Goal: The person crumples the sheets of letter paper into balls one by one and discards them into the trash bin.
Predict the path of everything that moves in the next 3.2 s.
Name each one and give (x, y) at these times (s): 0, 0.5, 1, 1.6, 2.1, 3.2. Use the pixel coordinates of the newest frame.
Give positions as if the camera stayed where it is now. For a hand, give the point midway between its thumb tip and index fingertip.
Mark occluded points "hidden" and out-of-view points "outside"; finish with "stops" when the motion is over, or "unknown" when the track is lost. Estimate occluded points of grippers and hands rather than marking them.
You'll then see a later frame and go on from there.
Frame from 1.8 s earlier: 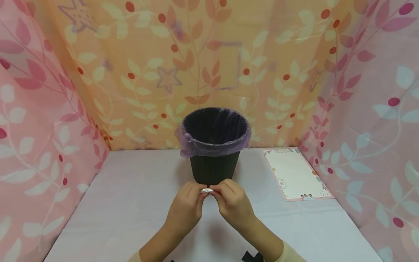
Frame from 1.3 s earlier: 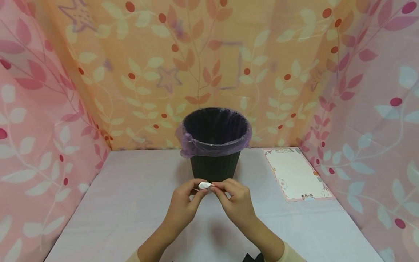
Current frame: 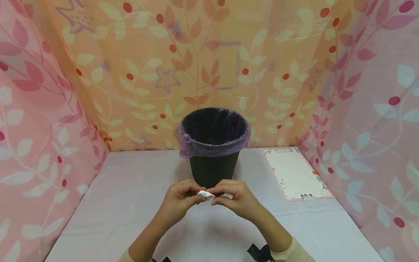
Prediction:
small crumpled white paper wad: (206, 196) (206, 189) (208, 186) (208, 186) (208, 186) (215, 180)
left hand: (204, 198) (207, 192) (195, 177) (182, 147) (184, 129) (188, 129)
right hand: (208, 200) (209, 193) (211, 190) (211, 189) (212, 189) (220, 183)

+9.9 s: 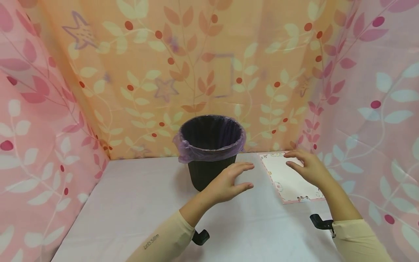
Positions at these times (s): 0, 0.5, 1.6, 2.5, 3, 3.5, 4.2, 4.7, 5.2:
letter paper with pink decorated border: (291, 178) (291, 178) (291, 178) (283, 182) (280, 188) (276, 191) (275, 197) (269, 204) (264, 209)
left hand: (254, 177) (253, 184) (252, 187) (260, 189) (262, 188) (260, 192) (256, 198) (251, 201) (246, 204)
right hand: (286, 161) (291, 169) (290, 187) (285, 198) (282, 204) (279, 209) (283, 195) (279, 193) (281, 190)

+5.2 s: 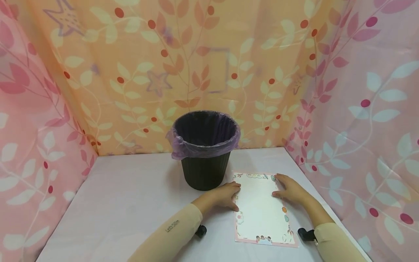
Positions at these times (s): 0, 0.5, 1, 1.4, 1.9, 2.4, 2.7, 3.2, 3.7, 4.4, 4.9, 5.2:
letter paper with pink decorated border: (261, 207) (261, 208) (261, 206) (262, 207) (262, 206) (260, 203) (259, 201) (261, 200) (263, 196) (247, 186) (220, 180) (211, 180)
left hand: (239, 201) (239, 202) (238, 201) (236, 199) (236, 198) (234, 193) (234, 190) (235, 182) (237, 185) (219, 185) (193, 185) (182, 185)
right hand: (274, 186) (272, 185) (272, 184) (280, 182) (280, 185) (282, 181) (283, 180) (286, 179) (290, 177) (279, 167) (253, 164) (243, 162)

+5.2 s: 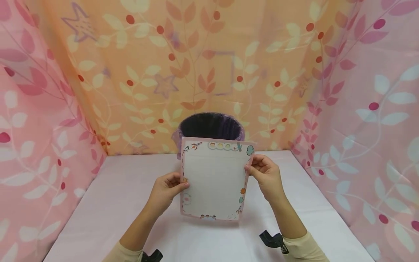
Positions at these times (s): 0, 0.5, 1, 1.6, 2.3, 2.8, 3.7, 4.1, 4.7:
letter paper with pink decorated border: (215, 180) (210, 170) (210, 175) (210, 182) (215, 179) (210, 170) (202, 186) (225, 169) (232, 163)
left hand: (187, 185) (185, 180) (187, 184) (188, 174) (204, 185) (195, 178) (196, 181) (197, 185) (207, 187)
right hand: (246, 163) (241, 163) (225, 178) (217, 185) (217, 179) (224, 171) (209, 189) (230, 170) (231, 168)

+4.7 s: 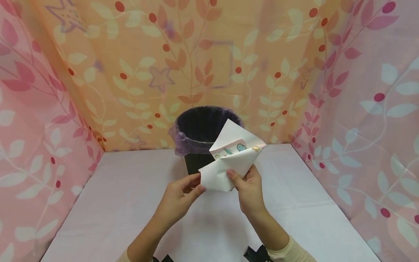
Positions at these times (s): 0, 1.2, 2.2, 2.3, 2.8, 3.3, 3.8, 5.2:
letter paper with pink decorated border: (230, 160) (210, 164) (212, 179) (213, 177) (208, 185) (198, 185) (203, 191) (208, 189)
left hand: (205, 184) (202, 189) (199, 178) (203, 181) (206, 184) (191, 181) (200, 184) (205, 195)
right hand: (230, 165) (223, 174) (217, 185) (220, 183) (210, 187) (205, 188) (205, 196) (207, 190)

